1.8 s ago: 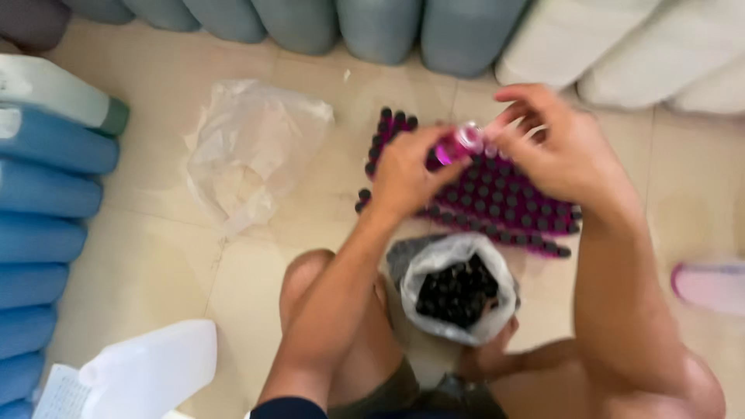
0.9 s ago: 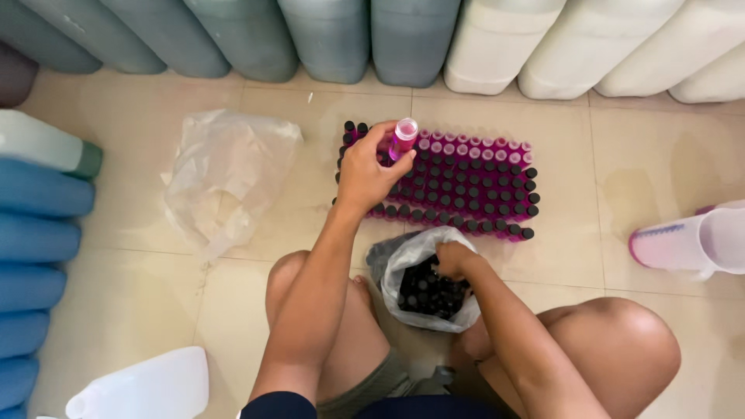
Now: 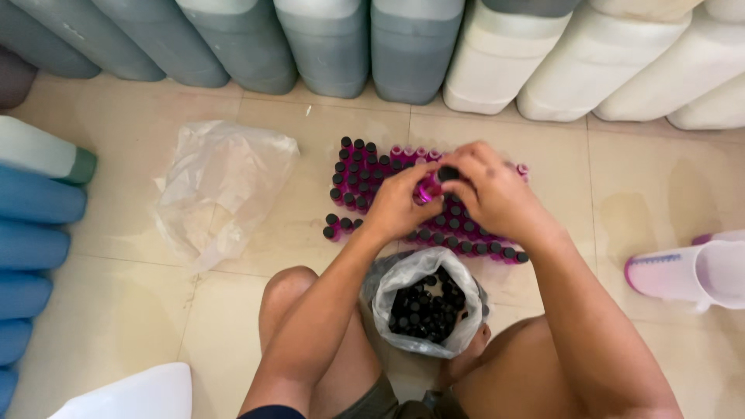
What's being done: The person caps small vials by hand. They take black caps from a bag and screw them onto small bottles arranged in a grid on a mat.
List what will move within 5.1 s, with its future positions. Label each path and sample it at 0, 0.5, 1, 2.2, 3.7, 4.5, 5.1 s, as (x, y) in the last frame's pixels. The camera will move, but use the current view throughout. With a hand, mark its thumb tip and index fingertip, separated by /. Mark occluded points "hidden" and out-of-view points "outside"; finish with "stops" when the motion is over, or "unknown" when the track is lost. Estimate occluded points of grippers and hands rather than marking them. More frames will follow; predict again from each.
small vial of magenta liquid: (428, 187) (441, 191) (433, 220) (426, 249) (397, 131) (384, 149) (384, 149)
black screw cap: (448, 175) (453, 179) (445, 215) hidden (406, 120) (385, 144) (385, 144)
small vial of magenta liquid: (396, 154) (396, 154) (396, 154) (396, 154) (396, 154) (401, 144) (405, 137)
left hand: (446, 204)/(440, 168) (447, 207)/(449, 175) (448, 231)/(444, 216) (434, 286)/(445, 268) (299, 99)/(282, 90) (291, 91)/(287, 87) (326, 102)/(323, 94)
right hand: (441, 184)/(442, 162) (444, 191)/(455, 169) (427, 212)/(453, 213) (420, 271)/(437, 230) (400, 125)/(409, 118) (400, 149)/(402, 142) (406, 134)/(416, 125)

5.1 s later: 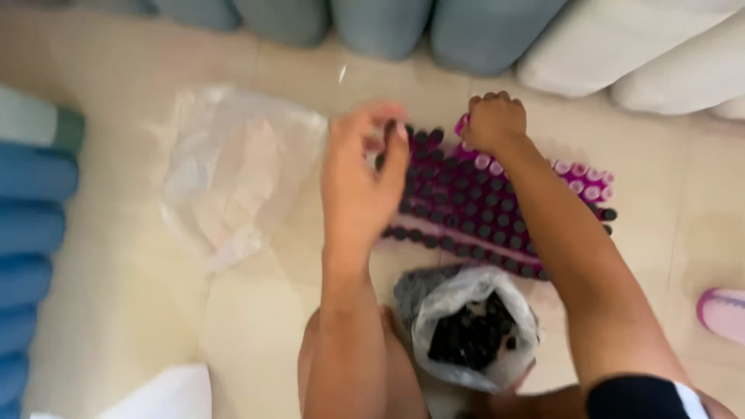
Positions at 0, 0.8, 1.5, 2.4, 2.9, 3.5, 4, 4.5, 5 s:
small vial of magenta liquid: (463, 127) (527, 264) (528, 321) (618, 331) (682, 356) outside hidden hidden hidden
black screw cap: hidden hidden hidden outside (694, 324) outside outside hidden hidden
left hand: (402, 129)/(397, 113) (520, 222)/(493, 177) (506, 236)/(489, 193) (534, 236)/(528, 192) (552, 251)/(551, 213) (546, 242)/(532, 245) (558, 261)/(561, 241) (539, 281)/(533, 242) outside/(495, 375)
right hand: (466, 124)/(478, 112) (506, 262)/(518, 256) (473, 302)/(477, 304) (583, 223)/(598, 189) (542, 224)/(556, 200) (544, 239)/(579, 234) (540, 261)/(583, 258) (554, 249)/(572, 262) outside

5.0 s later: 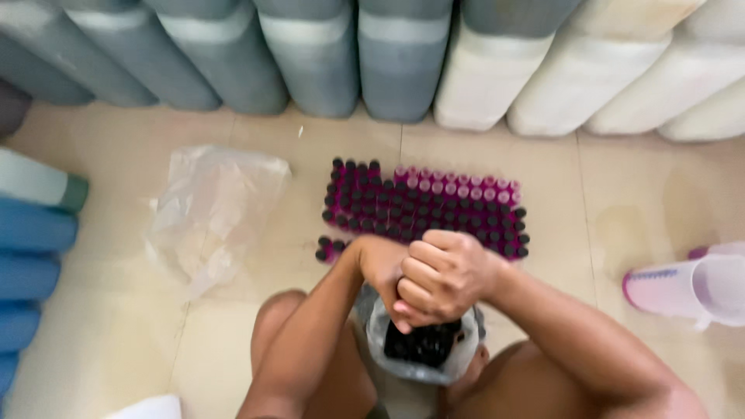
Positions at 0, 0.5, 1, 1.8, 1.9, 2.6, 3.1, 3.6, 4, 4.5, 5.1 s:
small vial of magenta liquid: hidden hidden (417, 141) (389, 177) stops
black screw cap: hidden hidden (434, 135) (389, 171) stops
small vial of magenta liquid: (400, 176) (400, 176) (400, 176) hidden hidden (400, 155) (386, 176) (386, 188) (386, 199) (420, 202) (443, 221)
black screw cap: hidden hidden hidden hidden hidden hidden hidden hidden hidden (471, 200) (457, 214)
left hand: (412, 332)/(402, 303) (430, 213)/(420, 192) (342, 152)/(340, 134) (311, 135)/(309, 132) (307, 135)/(305, 132) (323, 147)/(323, 140) (396, 201)/(390, 157) (404, 203)/(397, 174) (405, 210)/(395, 183) (437, 213)/(428, 184) (448, 234)/(452, 201)
right hand: (393, 311)/(420, 292) (418, 172)/(434, 190) (426, 140)/(444, 136) (390, 174)/(395, 168) (397, 169)/(400, 165) (405, 152)/(410, 148) (390, 178)/(402, 161) (422, 315)/(428, 308) (436, 312)/(438, 312) (459, 213)/(452, 190) (454, 223)/(451, 206)

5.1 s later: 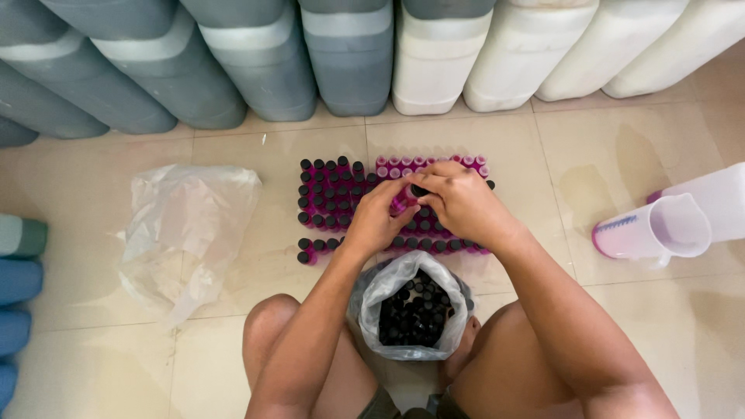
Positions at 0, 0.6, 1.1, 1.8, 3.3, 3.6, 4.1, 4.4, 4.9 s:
small vial of magenta liquid: (406, 198) hidden hidden hidden (388, 139) (374, 147) (368, 160) stops
black screw cap: (419, 189) (406, 219) (403, 263) (394, 220) (403, 124) (378, 138) (366, 154) stops
left hand: (415, 210)/(414, 178) (416, 233)/(415, 219) (405, 291)/(401, 279) (390, 253)/(394, 242) (346, 164)/(331, 146) (326, 149)/(319, 139) (311, 141)/(306, 135) stops
right hand: (417, 198)/(412, 182) (388, 225)/(413, 210) (387, 276)/(401, 250) (372, 225)/(398, 214) (397, 127)/(416, 126) (378, 146)/(385, 136) (372, 161)/(371, 155) (373, 163)/(368, 157) (386, 162)/(385, 154)

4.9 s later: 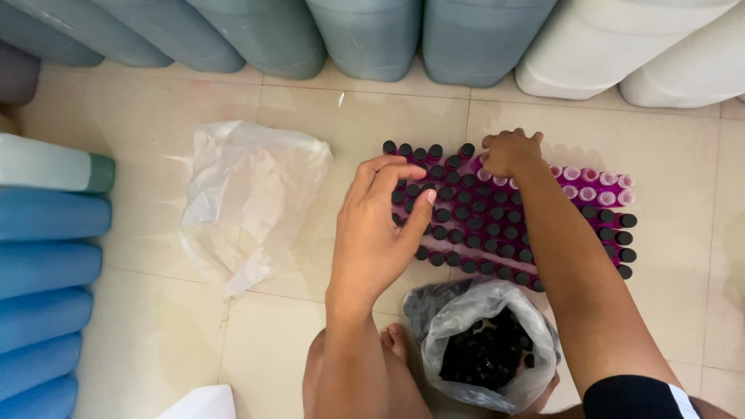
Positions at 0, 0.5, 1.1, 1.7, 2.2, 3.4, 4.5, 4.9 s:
small vial of magenta liquid: hidden (485, 155) (503, 196) (478, 237) (464, 250) (535, 288) (544, 306) (528, 302)
black screw cap: hidden hidden hidden hidden hidden (649, 257) (571, 278) (557, 307)
left hand: (435, 194)/(424, 177) (440, 191)/(431, 174) (507, 238)/(479, 171) (494, 250)/(478, 212) (478, 258)/(465, 219) (550, 301)/(538, 251) (560, 319)/(566, 262) (554, 319)/(559, 286)
right hand: (486, 158)/(485, 144) (491, 150)/(492, 147) (503, 182)/(508, 160) (509, 345)/(507, 330) (486, 329)/(484, 330) (615, 239)/(613, 222) (547, 284)/(576, 262) (541, 323)/(571, 297)

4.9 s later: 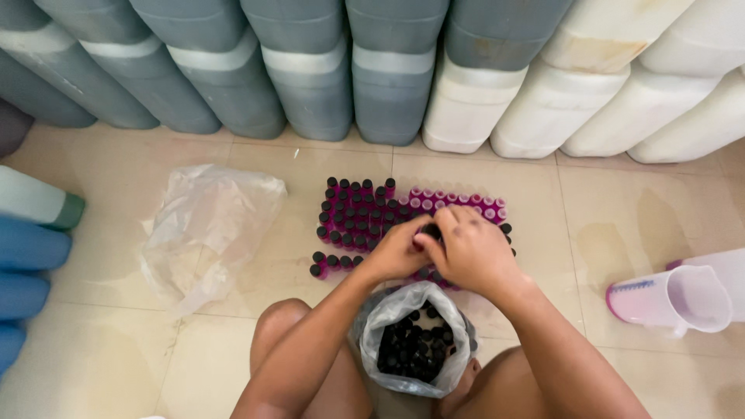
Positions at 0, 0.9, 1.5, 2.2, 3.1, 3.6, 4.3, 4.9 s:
small vial of magenta liquid: (419, 242) (422, 190) (423, 162) (402, 199) (405, 197) hidden hidden hidden
black screw cap: (431, 233) (438, 181) (442, 155) (403, 193) (406, 193) hidden hidden hidden
small vial of magenta liquid: (416, 194) (416, 194) (416, 194) hidden (418, 189) (392, 178) (384, 206) (384, 211)
left hand: (438, 256)/(439, 234) (423, 237)/(418, 228) (364, 193)/(366, 167) (352, 160)/(341, 149) (356, 173)/(352, 161) (407, 201)/(388, 170) (401, 217)/(388, 195) (404, 223)/(390, 202)
right hand: (421, 242)/(439, 227) (406, 214)/(422, 227) (434, 153)/(452, 158) (400, 195)/(411, 188) (415, 186)/(419, 184) (397, 177)/(400, 165) (414, 331)/(417, 318) (421, 319)/(421, 316)

